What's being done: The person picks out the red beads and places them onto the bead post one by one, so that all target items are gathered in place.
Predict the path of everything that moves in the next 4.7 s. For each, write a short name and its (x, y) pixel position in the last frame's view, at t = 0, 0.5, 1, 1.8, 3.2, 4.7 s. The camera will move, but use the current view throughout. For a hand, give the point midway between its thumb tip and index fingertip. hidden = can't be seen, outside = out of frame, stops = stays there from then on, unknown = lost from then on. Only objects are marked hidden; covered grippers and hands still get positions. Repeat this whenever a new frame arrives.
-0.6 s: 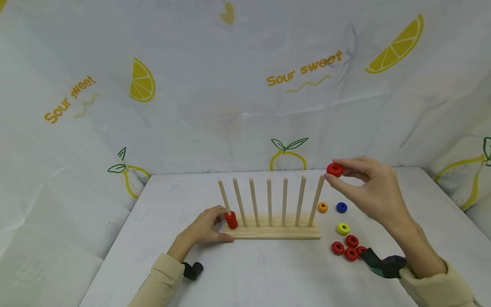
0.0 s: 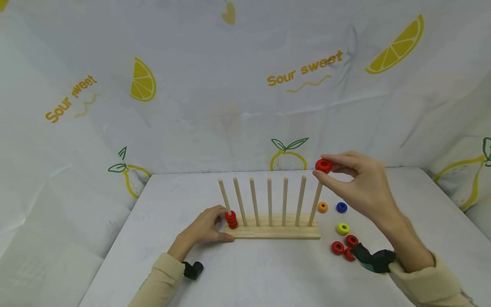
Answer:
red bead: (323, 165) (302, 164) (275, 163) (229, 168) (229, 212) (229, 212)
right hand: (325, 168) (304, 166) (276, 166) (229, 170) (223, 179) (276, 216)

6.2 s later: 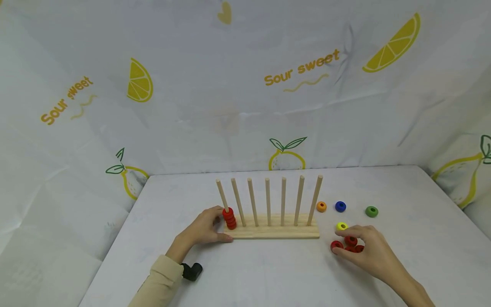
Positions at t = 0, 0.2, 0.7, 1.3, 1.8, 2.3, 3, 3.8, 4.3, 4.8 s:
red bead: (336, 246) (336, 246) (337, 246) (338, 238) (340, 227) (341, 212) (343, 199) (346, 185) (345, 176) (336, 169)
right hand: (340, 246) (342, 247) (341, 250) (341, 242) (343, 231) (344, 215) (347, 201) (350, 188) (348, 179) (340, 171)

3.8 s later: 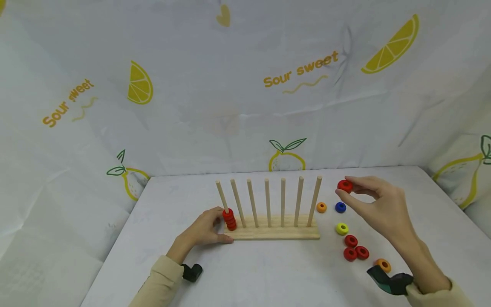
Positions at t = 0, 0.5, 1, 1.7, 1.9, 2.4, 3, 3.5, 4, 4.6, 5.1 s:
red bead: (345, 186) (344, 177) (336, 170) (311, 166) (303, 167) (280, 166) (246, 169) (220, 174) (218, 178) (226, 209) (226, 209)
right hand: (349, 189) (347, 180) (339, 172) (313, 169) (304, 170) (283, 169) (245, 173) (220, 177) (218, 180) (219, 181) (230, 184)

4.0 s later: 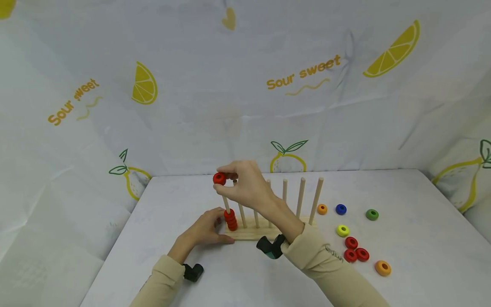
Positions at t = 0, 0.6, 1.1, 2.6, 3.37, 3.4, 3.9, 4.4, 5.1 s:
red bead: (219, 178) (228, 210) stops
right hand: (221, 180) (222, 181) (233, 184) (300, 221) (335, 238) (336, 239) (352, 253) (355, 257) (348, 261)

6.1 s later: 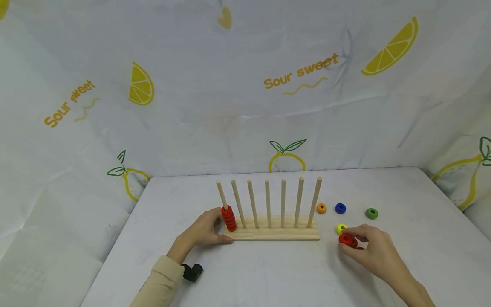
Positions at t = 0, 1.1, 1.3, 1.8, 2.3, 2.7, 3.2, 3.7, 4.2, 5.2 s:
red bead: (346, 240) (344, 202) (342, 195) (340, 186) (336, 177) (323, 172) (298, 167) (273, 169) (244, 172) (219, 180)
right hand: (348, 243) (346, 204) (345, 197) (345, 188) (340, 179) (325, 174) (299, 171) (274, 174) (244, 176) (218, 183)

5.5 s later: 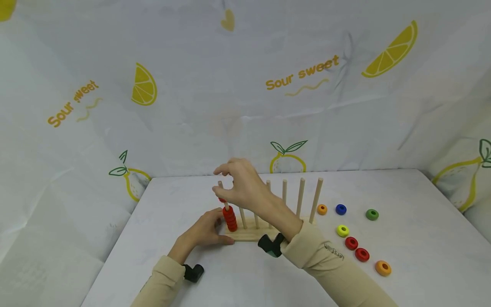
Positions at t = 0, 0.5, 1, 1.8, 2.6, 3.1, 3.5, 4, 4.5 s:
red bead: (362, 254) (362, 254) (362, 254) (362, 254) (362, 254) (362, 254) (362, 252) (364, 248) (364, 231)
right hand: (220, 183) (226, 183) (244, 193) (298, 218) (353, 242) (364, 250) (366, 255) (367, 253) (367, 235)

